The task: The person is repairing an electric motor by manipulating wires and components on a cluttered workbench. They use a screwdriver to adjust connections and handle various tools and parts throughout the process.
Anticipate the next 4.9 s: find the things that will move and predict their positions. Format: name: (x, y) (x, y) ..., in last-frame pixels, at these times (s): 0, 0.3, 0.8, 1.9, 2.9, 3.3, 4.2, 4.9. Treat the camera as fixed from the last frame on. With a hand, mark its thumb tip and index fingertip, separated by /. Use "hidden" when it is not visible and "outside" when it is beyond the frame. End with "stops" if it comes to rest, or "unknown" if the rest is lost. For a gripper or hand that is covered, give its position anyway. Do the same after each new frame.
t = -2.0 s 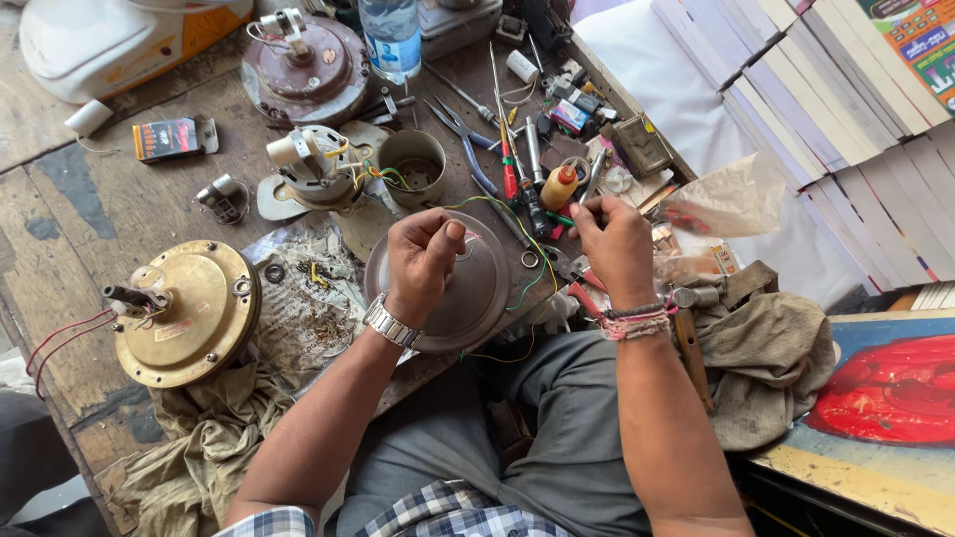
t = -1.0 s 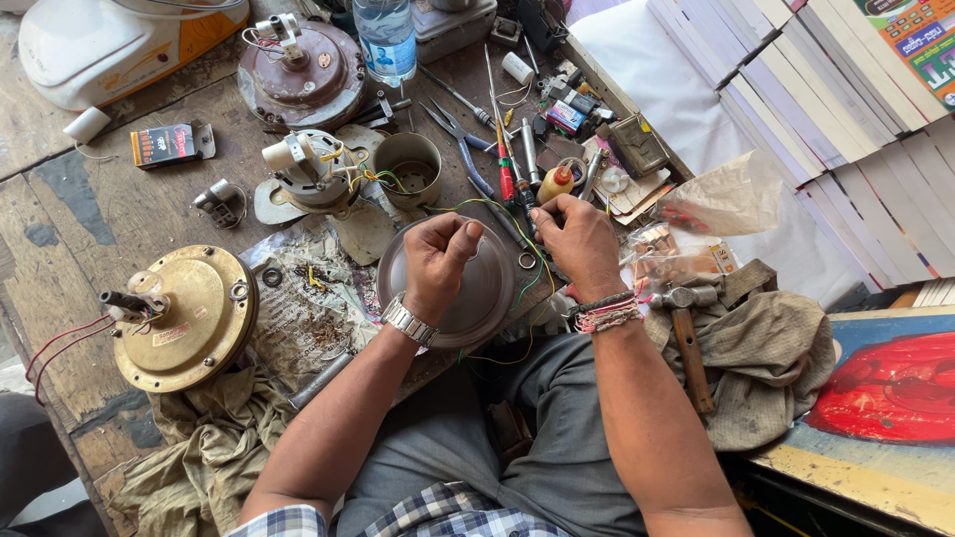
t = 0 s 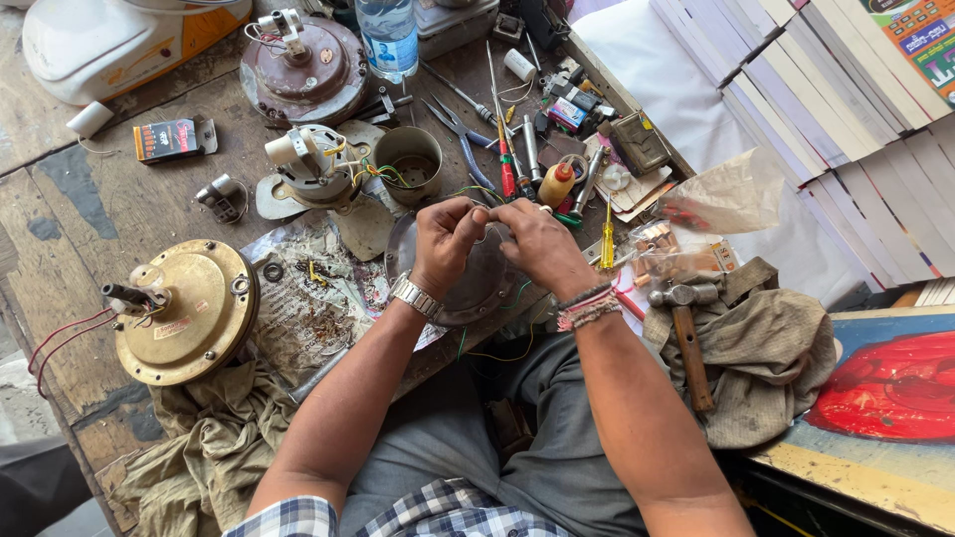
small cylindrical capacitor with white leads: (216, 191) (216, 191) (216, 191) (216, 191) (216, 191) (216, 191) (357, 264) (440, 250)
red, white and black motor lead wires: (489, 218) (491, 223) (486, 237) (473, 221) stops
left hand: (482, 212)/(484, 229) (487, 228)/(479, 224) (468, 234)/(459, 229) (408, 196)/(414, 197) (425, 319)/(415, 271) (227, 192)/(204, 163) (372, 286)/(371, 260) (440, 267)/(431, 237)
right hand: (504, 244)/(492, 215) (497, 225)/(499, 219) (508, 227)/(515, 223) (510, 196)/(512, 197) (397, 350)/(376, 303) (403, 321)/(384, 302) (453, 259)/(467, 242) (461, 270)/(474, 248)

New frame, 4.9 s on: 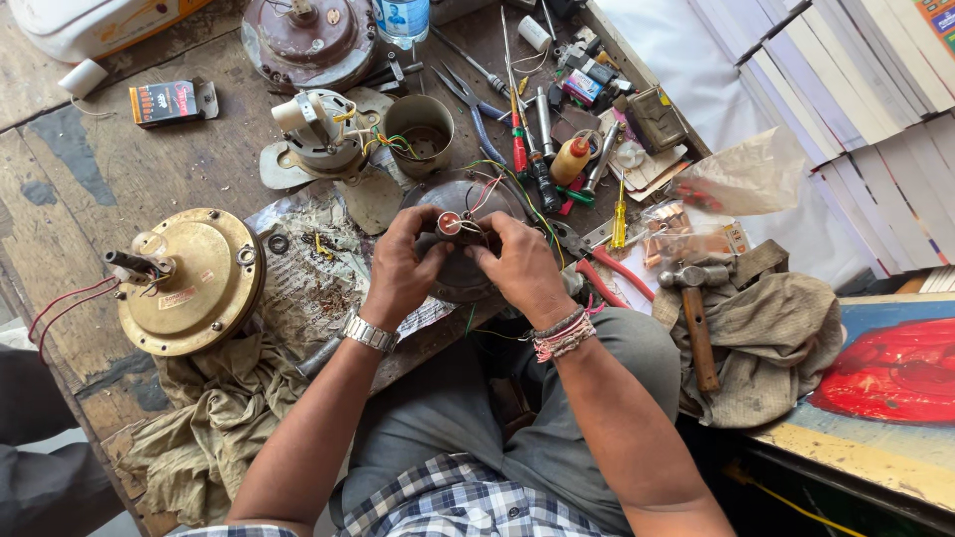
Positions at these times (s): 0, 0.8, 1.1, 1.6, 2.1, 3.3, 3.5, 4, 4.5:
yellow tester screwdriver: (619, 221) (619, 221) (619, 221) (619, 221) (619, 221) (619, 221) (619, 221) (619, 221) (618, 185)
left hand: (448, 245)/(439, 213) (443, 237)/(437, 208) (429, 268)/(412, 226) (233, 312)/(214, 261) (180, 197)/(79, 164) (450, 238)/(455, 199) (452, 239)/(458, 201) (466, 235)/(458, 211) (468, 238)/(455, 206)
right hand: (469, 248)/(482, 226) (452, 247)/(472, 224) (453, 248)/(472, 230) (448, 249)/(469, 230) (451, 246)/(472, 228) (465, 240)/(480, 223) (464, 237)/(477, 221) (492, 226)/(493, 197) (607, 202)/(633, 183)

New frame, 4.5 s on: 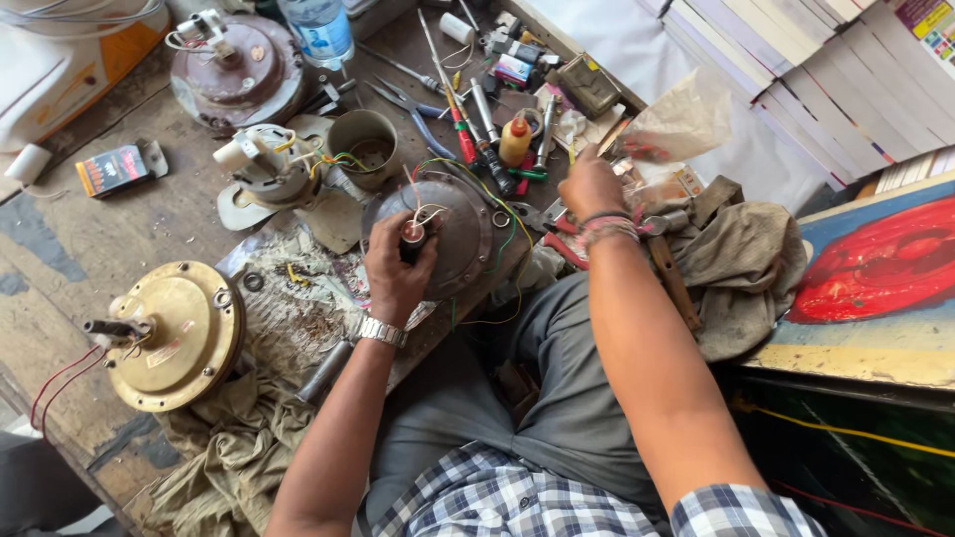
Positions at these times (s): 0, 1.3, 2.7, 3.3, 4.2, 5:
yellow tester screwdriver: (573, 155) (460, 250) (459, 263) (460, 260) (454, 250) (453, 254)
right hand: (567, 174)/(588, 149) (463, 261)/(466, 245) (466, 257)/(454, 268) (451, 266)/(463, 257) (460, 254)/(471, 265) (464, 257)/(455, 271)

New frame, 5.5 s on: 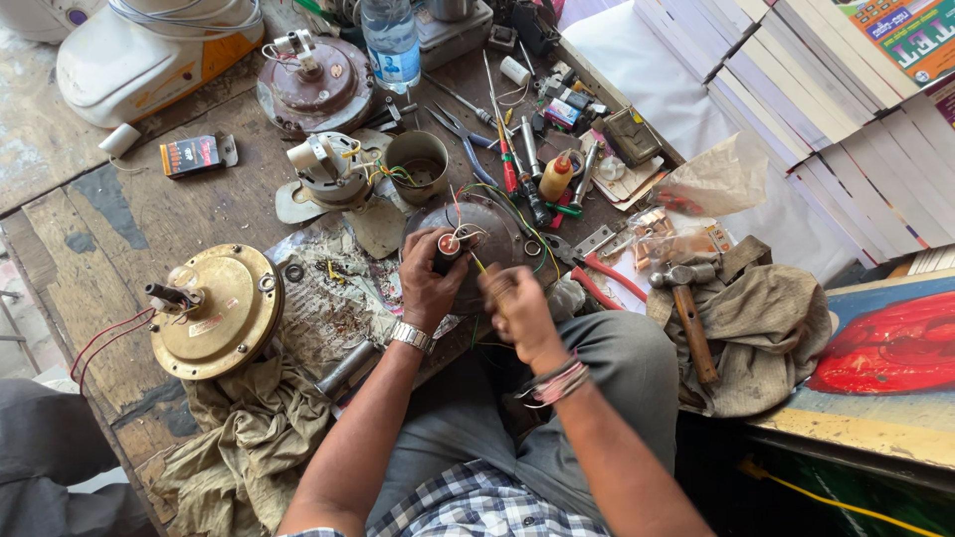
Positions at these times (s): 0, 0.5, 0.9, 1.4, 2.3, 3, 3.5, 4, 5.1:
yellow tester screwdriver: (482, 268) (494, 278) (493, 275) (488, 277) (489, 281) stops

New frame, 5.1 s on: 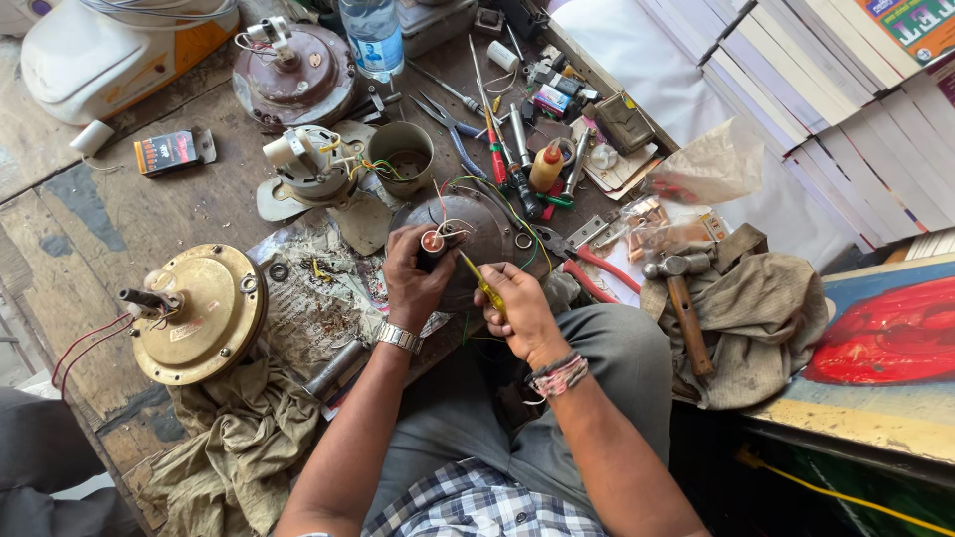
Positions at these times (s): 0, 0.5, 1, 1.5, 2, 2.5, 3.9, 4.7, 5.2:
small cylindrical capacitor with white leads: (431, 243) (430, 244) (433, 245) (435, 246) (433, 244) (433, 247) (427, 238) (438, 243) (451, 245)
yellow tester screwdriver: (485, 285) (470, 269) (480, 280) (483, 282) (481, 284) (479, 279) (504, 250) (524, 256) (514, 257)
left hand: (452, 252)/(437, 230) (452, 252)/(437, 232) (453, 254)/(438, 234) (453, 254)/(441, 233) (454, 255)/(440, 234) (454, 254)/(440, 234) (420, 212)/(420, 217) (411, 282)/(389, 265) (457, 263)/(457, 227)
right hand: (488, 271)/(482, 278) (471, 280)/(476, 270) (486, 264)/(472, 268) (486, 262)/(471, 276) (486, 266)/(481, 277) (470, 281)/(486, 272) (498, 264)/(497, 264) (509, 264)/(524, 256) (498, 265)/(514, 253)

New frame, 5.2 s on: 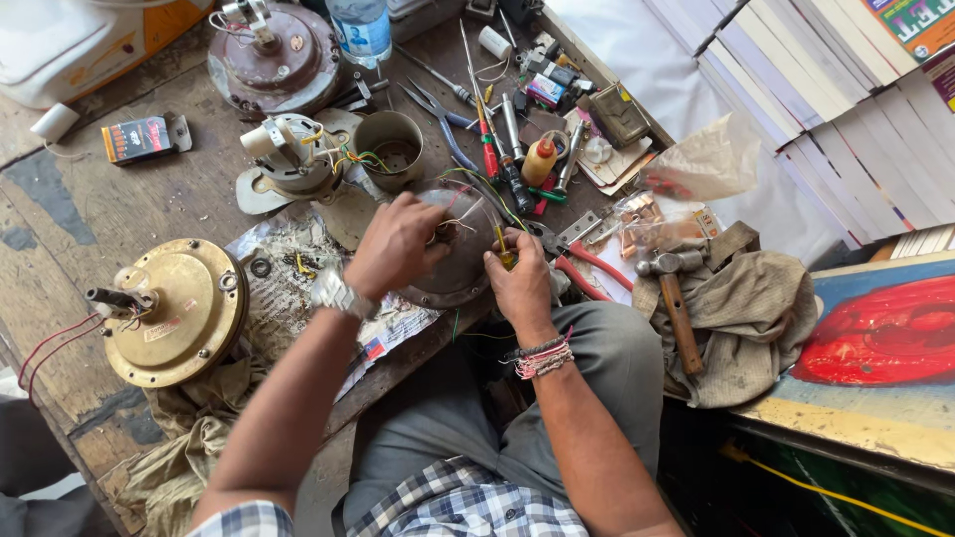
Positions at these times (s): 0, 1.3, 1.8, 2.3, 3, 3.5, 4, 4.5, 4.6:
small cylindrical capacitor with white leads: (439, 234) (449, 256) (449, 243) (446, 240) (459, 219) (461, 217) (449, 212) stops
yellow tester screwdriver: (503, 246) hidden hidden (464, 231) (477, 231) (488, 240) (491, 262) (496, 233) (499, 217)
red, white and black motor lead wires: (466, 213) (466, 213) (466, 213) (466, 213) (466, 213) (466, 213) (440, 275) stops
left hand: (445, 253)/(445, 216) (432, 317)/(433, 302) (396, 278)/(391, 267) (385, 252)/(377, 247) (447, 244)/(447, 216) (437, 282)/(458, 264) (410, 265)/(407, 257) (406, 276)/(403, 264) (404, 273)/(401, 261)
right hand: (487, 254)/(503, 242) (551, 357)/(539, 348) (601, 325)/(587, 315) (438, 252)/(454, 211) (477, 237)/(460, 218) (486, 244)/(471, 228) (475, 268)/(462, 260) (472, 252)/(468, 246) (474, 243)/(467, 235)

